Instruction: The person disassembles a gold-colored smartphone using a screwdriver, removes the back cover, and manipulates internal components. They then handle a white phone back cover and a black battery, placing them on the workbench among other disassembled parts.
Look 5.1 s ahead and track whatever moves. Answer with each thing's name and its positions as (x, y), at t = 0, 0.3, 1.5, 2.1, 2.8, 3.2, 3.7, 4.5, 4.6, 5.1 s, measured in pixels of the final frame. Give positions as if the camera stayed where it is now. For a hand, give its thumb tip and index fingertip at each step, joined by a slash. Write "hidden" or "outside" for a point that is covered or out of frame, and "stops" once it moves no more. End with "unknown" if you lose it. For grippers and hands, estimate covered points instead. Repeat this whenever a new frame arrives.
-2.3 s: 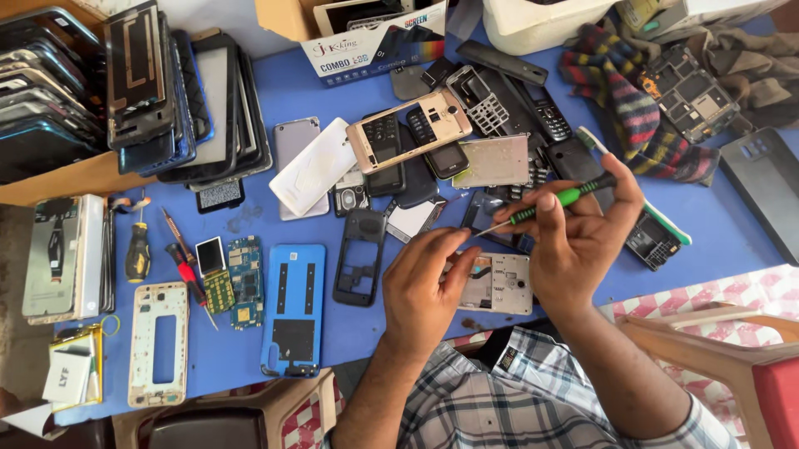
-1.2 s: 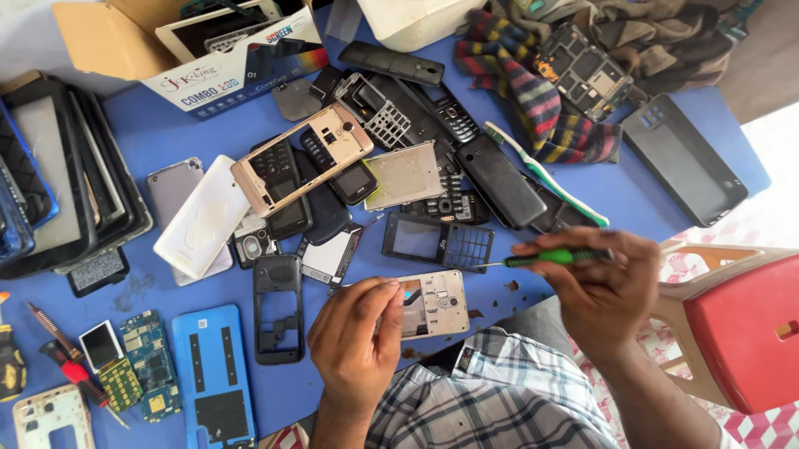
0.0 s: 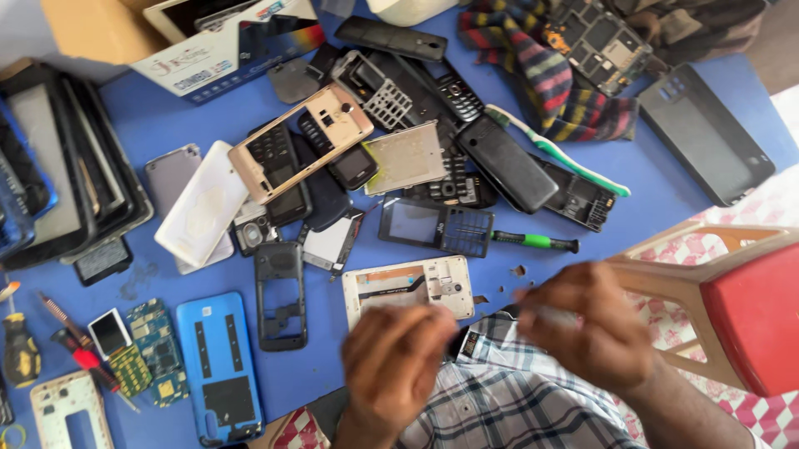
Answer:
small rounded black phone back cover: (507, 163) (507, 163) (507, 163) (504, 157) (541, 129) (513, 160) (549, 134) (515, 112) stops
smartphone chassis with exposed circuit board: (598, 42) (598, 42) (598, 42) (598, 42) (598, 42) (598, 42) (598, 42) (568, 66) (587, 57) (598, 36)
left hand: (449, 325)/(444, 313) (508, 376)/(507, 366) (331, 299)/(329, 290) (337, 299)/(338, 292) (335, 302)/(333, 293) (336, 303)/(334, 294) (324, 320)/(323, 313) (327, 305)/(325, 296) (333, 298)/(331, 289) (352, 287)/(351, 278)
right hand: (512, 320)/(534, 318) (527, 390)/(530, 370) (666, 162)/(671, 154) (505, 205)/(522, 160) (516, 180)/(540, 124) (494, 199)/(509, 137) (526, 176)/(565, 108) (560, 114)/(594, 57) (581, 92)/(617, 45) (632, 59)/(637, 50)

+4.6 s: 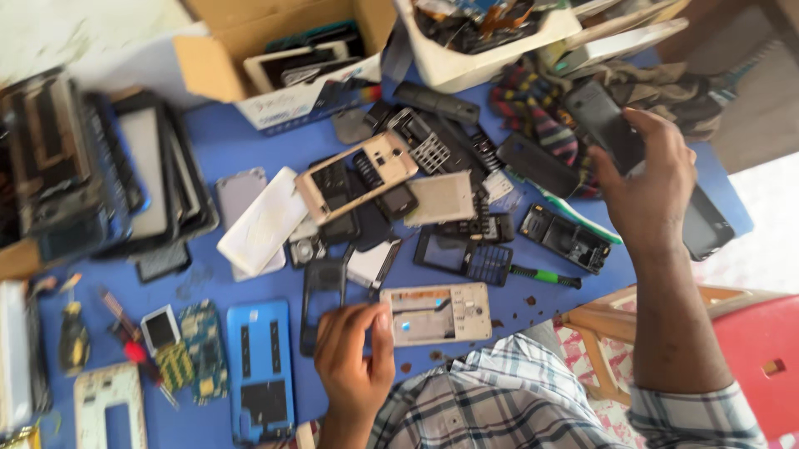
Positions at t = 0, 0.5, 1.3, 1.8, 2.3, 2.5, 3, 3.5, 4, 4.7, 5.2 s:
smartphone chassis with exposed circuit board: (605, 125) (615, 111) (579, 145) stops
narrow dark phone back panel: (437, 102) (437, 102) (437, 102) (428, 102) (461, 106) hidden hidden hidden hidden hidden hidden
large black smartphone back cover: (457, 140) (457, 140) (457, 140) (457, 140) (485, 131) (538, 127) (621, 131) (602, 118) (595, 135) stops
gold smartphone housing frame: (357, 176) (357, 176) (357, 176) (357, 176) (357, 176) (357, 176) (357, 176) (357, 176) (357, 176) (335, 193) (349, 206)
left hand: (381, 312)/(381, 304) (395, 304)/(395, 296) (366, 307)/(366, 305) (364, 312)/(363, 306) (364, 312)/(360, 307) (366, 309)/(364, 304) (380, 305)/(380, 307) (370, 301)/(370, 304) (370, 310)/(366, 303) (369, 332)/(354, 319) (316, 409)/(280, 399)
right hand: (601, 153)/(635, 120) (645, 131)/(648, 124) (537, 199)/(540, 184) (444, 141)/(449, 105) (480, 101)/(483, 102) (569, 105)/(568, 100) (665, 123)/(661, 111) (527, 180)/(535, 137) (489, 183)/(481, 162) (351, 231)/(333, 213) (344, 233)/(336, 230)

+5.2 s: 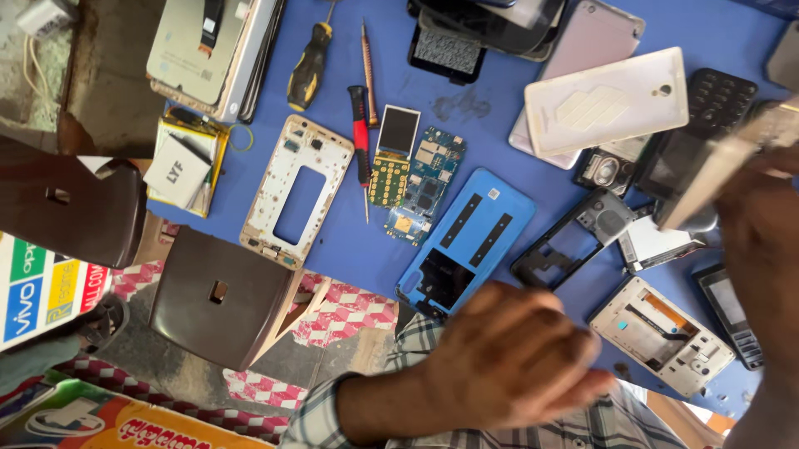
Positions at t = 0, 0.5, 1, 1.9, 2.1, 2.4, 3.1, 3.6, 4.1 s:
gold smartphone housing frame: (724, 162) (642, 105) stops
blue phone back cover: (467, 246) (479, 245) (480, 251) (483, 238) (492, 236) (494, 235) (485, 239) stops
black battery with white label: (659, 239) (659, 239) (659, 239) (659, 239) (656, 249) (657, 251) (755, 327) (790, 321) (653, 311)
left hand: (607, 379)/(577, 337) (474, 366)/(472, 302) (477, 332)/(468, 302) (499, 336)/(512, 298) (529, 352)/(518, 300) (535, 335)/(526, 297) (559, 353)/(564, 300) (782, 408)/outside (651, 332)/(653, 313)
right hand: (712, 199)/(709, 187) (700, 200)/(726, 170) (757, 365)/outside (702, 338)/(738, 316) (664, 296)/(733, 266) (648, 290)/(736, 246) (750, 376)/outside outside (733, 376)/outside

